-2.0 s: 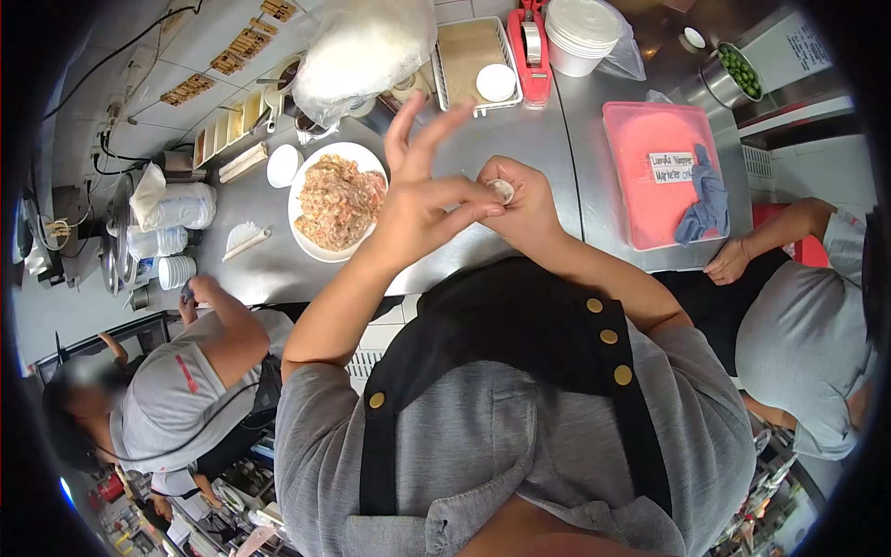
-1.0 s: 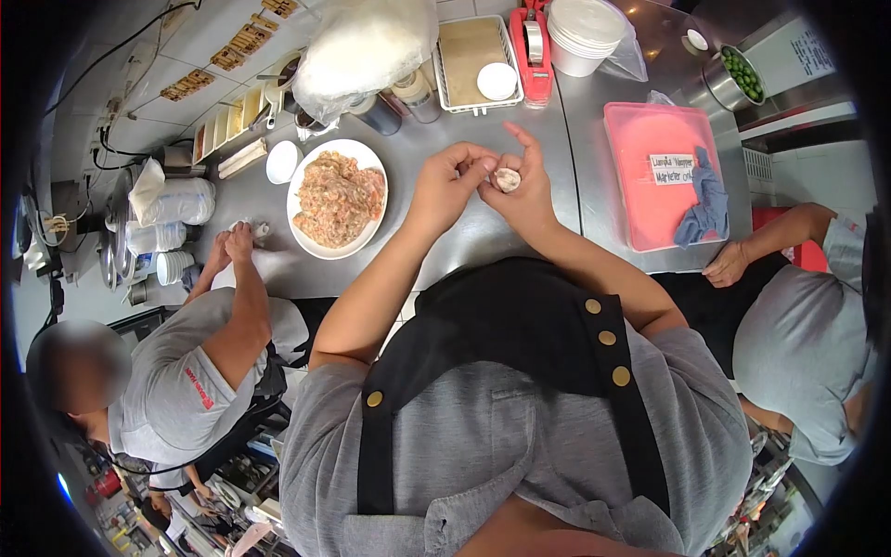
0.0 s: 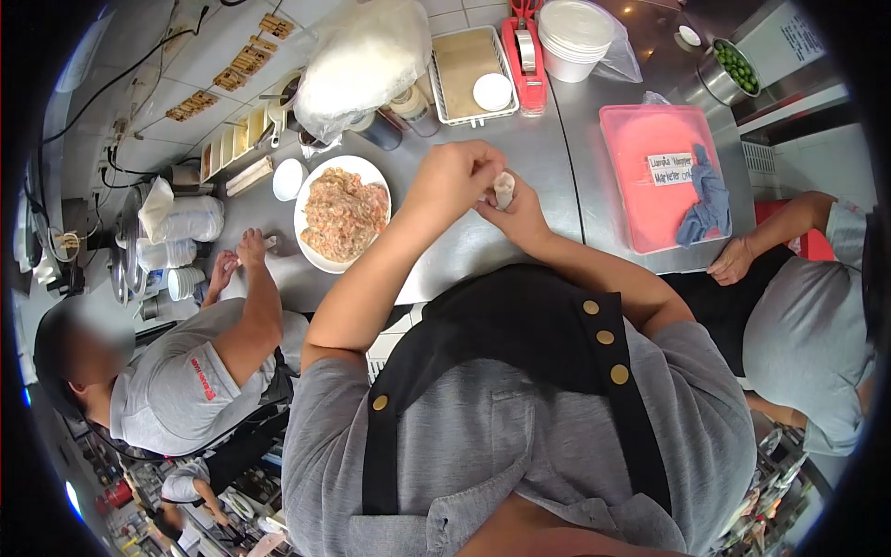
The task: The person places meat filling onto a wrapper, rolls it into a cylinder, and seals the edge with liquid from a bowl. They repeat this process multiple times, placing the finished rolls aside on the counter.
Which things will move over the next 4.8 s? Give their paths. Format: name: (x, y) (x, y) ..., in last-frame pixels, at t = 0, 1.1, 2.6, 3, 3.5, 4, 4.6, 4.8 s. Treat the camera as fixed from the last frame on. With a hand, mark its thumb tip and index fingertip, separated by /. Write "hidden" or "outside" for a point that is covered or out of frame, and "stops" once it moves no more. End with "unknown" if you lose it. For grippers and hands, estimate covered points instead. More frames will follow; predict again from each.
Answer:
rolled lumpia: (504, 189) (487, 190) (295, 191) (407, 217) (391, 291) (387, 284) (354, 262) (348, 265)
white plate of meat filling: (343, 213) (343, 213) (343, 213) (343, 213) (343, 213) (335, 199) (328, 195) (328, 195)
left hand: (495, 170)/(494, 163) (441, 160)/(481, 131) (289, 175)/(301, 159) (408, 201)/(411, 189) (398, 301)/(405, 286) (380, 307)/(385, 289) (344, 276)/(344, 253) (331, 284)/(330, 265)
right hand: (470, 208)/(481, 183) (497, 132)/(466, 148) (451, 183)/(441, 168) (488, 191)/(485, 184) (403, 226)/(403, 214) (380, 196)/(380, 190) (394, 264)/(375, 244) (390, 257)/(374, 243)

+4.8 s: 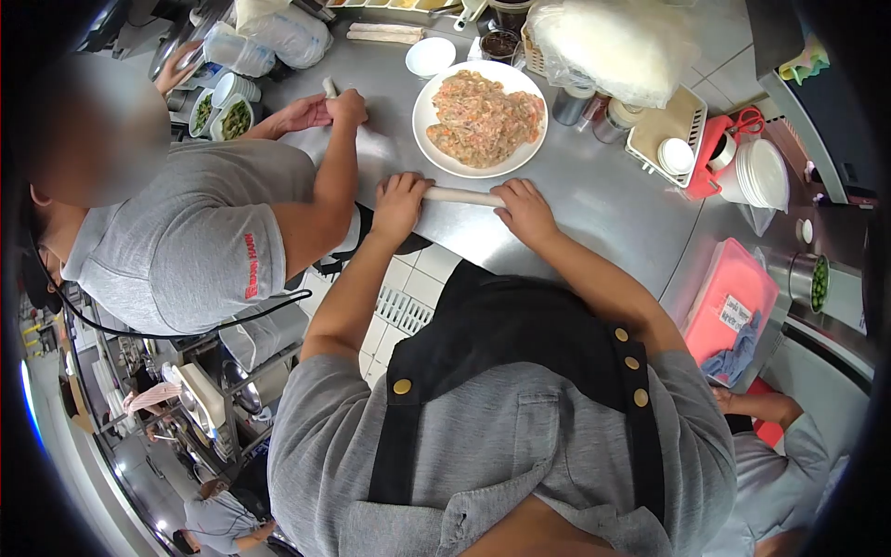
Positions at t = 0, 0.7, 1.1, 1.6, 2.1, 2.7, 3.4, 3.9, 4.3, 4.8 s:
rolled lumpia: (452, 195) (478, 197) stops
round lumpia wrapper: hidden hidden hidden (589, 112) (650, 207) (609, 231) stops
left hand: (417, 199)/(431, 180) (506, 143)/(504, 129) (622, 88)/(636, 75) (731, 197)/(750, 194) (652, 176)/(661, 167) (550, 228)/(560, 231) (510, 137)/(515, 105) (537, 164)/(535, 105) (530, 158)/(539, 113) (475, 87)/(457, 73)
right hand: (497, 216)/(493, 193) (545, 224)/(541, 203) (654, 271)/(661, 255) (684, 269)/(736, 240) (695, 255)/(694, 245) (631, 298)/(624, 286) (653, 287)/(654, 271) (659, 293)/(660, 280) stops

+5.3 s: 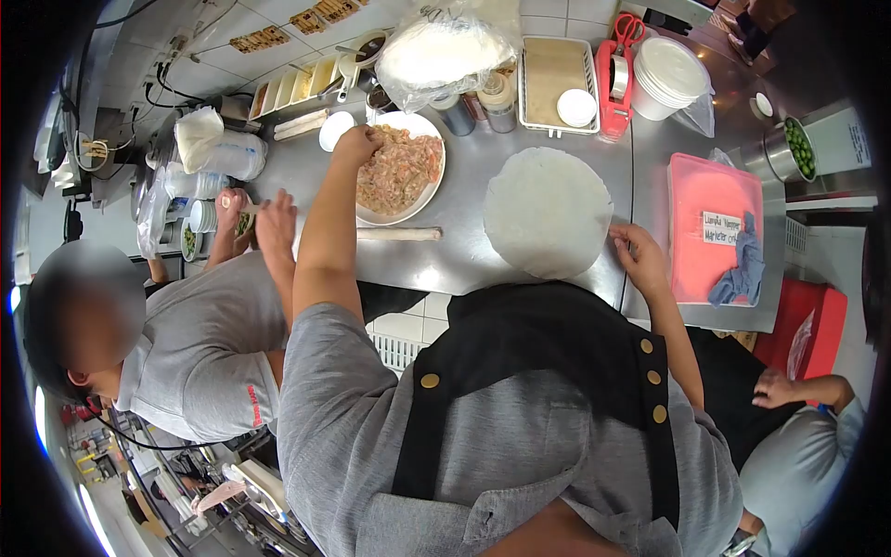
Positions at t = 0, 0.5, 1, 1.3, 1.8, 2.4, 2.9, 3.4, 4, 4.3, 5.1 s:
left hand: (381, 139)/(368, 134) (423, 141)/(393, 140) (439, 158)/(415, 143) (452, 170)/(429, 151) (484, 168)/(469, 159) (571, 238)/(576, 229) (554, 238)/(558, 216) (562, 239)/(566, 216) (587, 233)/(587, 226) (582, 241)/(586, 223) (558, 236)/(560, 217)
right hand: (619, 242)/(615, 229) (626, 243)/(622, 231) (627, 242)/(624, 230) (623, 242)/(620, 230) (627, 241)/(624, 229) (576, 238)/(579, 214) (565, 240)/(563, 214) (572, 239)/(574, 219) (596, 236)/(600, 226) (593, 234)/(594, 219) (570, 237)/(572, 211)

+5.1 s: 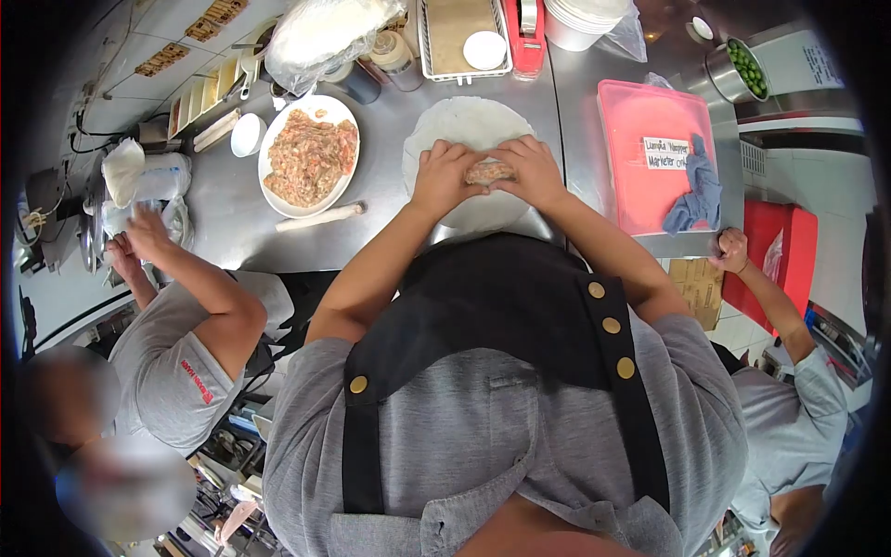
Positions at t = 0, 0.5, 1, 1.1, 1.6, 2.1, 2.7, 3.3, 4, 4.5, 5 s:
left hand: (483, 186)/(482, 165) (458, 183)/(454, 171) (419, 174)/(405, 150) (364, 163)/(337, 142) (315, 176)/(303, 160) (392, 185)/(390, 168) (430, 178)/(428, 172) (437, 185)/(435, 167) (382, 164)/(365, 138) (327, 157)/(308, 155) (418, 138)/(424, 138)
right hand: (496, 184)/(493, 157) (484, 184)/(480, 155) (475, 183)/(468, 157) (487, 178)/(481, 151) (507, 168)/(504, 145) (507, 171)/(506, 155) (445, 178)/(448, 174) (450, 183)/(451, 173) (483, 175)/(481, 142) (541, 208)/(531, 184) (515, 171)/(513, 160)

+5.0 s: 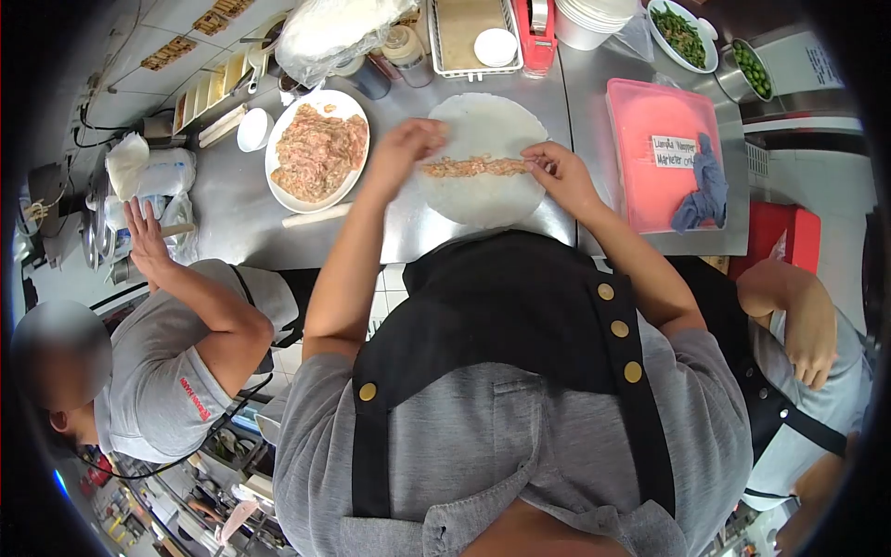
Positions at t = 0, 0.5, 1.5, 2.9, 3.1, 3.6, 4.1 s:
left hand: (430, 132)/(437, 133) (491, 169)/(488, 164) (500, 176)/(500, 159) (466, 183)/(462, 150) (443, 183)/(442, 159) (445, 176)/(442, 161) (461, 174)/(457, 166)
right hand: (528, 167)/(525, 156) (495, 177)/(501, 164) (521, 179)/(520, 163) (534, 183)/(531, 156) (534, 182)/(531, 158) (532, 174)/(532, 158) (506, 175)/(507, 157)

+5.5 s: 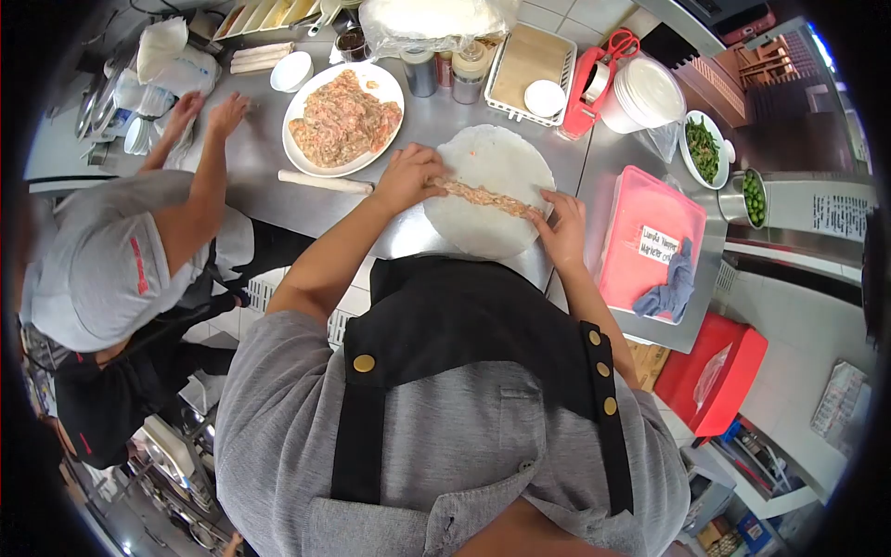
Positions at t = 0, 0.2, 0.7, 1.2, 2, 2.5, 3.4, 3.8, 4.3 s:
round lumpia wrapper: (489, 192) (489, 192) (489, 192) (489, 192) (490, 191) (492, 188) (497, 178) (500, 169) (498, 171)
left hand: (445, 201)/(448, 176) (440, 193)/(434, 171) (443, 187)/(447, 178) (469, 209)/(477, 184) (458, 194)/(456, 188) (476, 159)/(473, 152) (454, 188)/(463, 183) (465, 160)/(471, 145) (523, 218)/(523, 185)
right hand: (531, 215)/(544, 195) (538, 217)/(551, 198) (534, 225)/(544, 206) (492, 219)/(501, 195) (503, 238)/(510, 230) (501, 238)/(506, 234) (529, 225)/(527, 211) (534, 192)/(542, 174) (522, 143)/(525, 140)

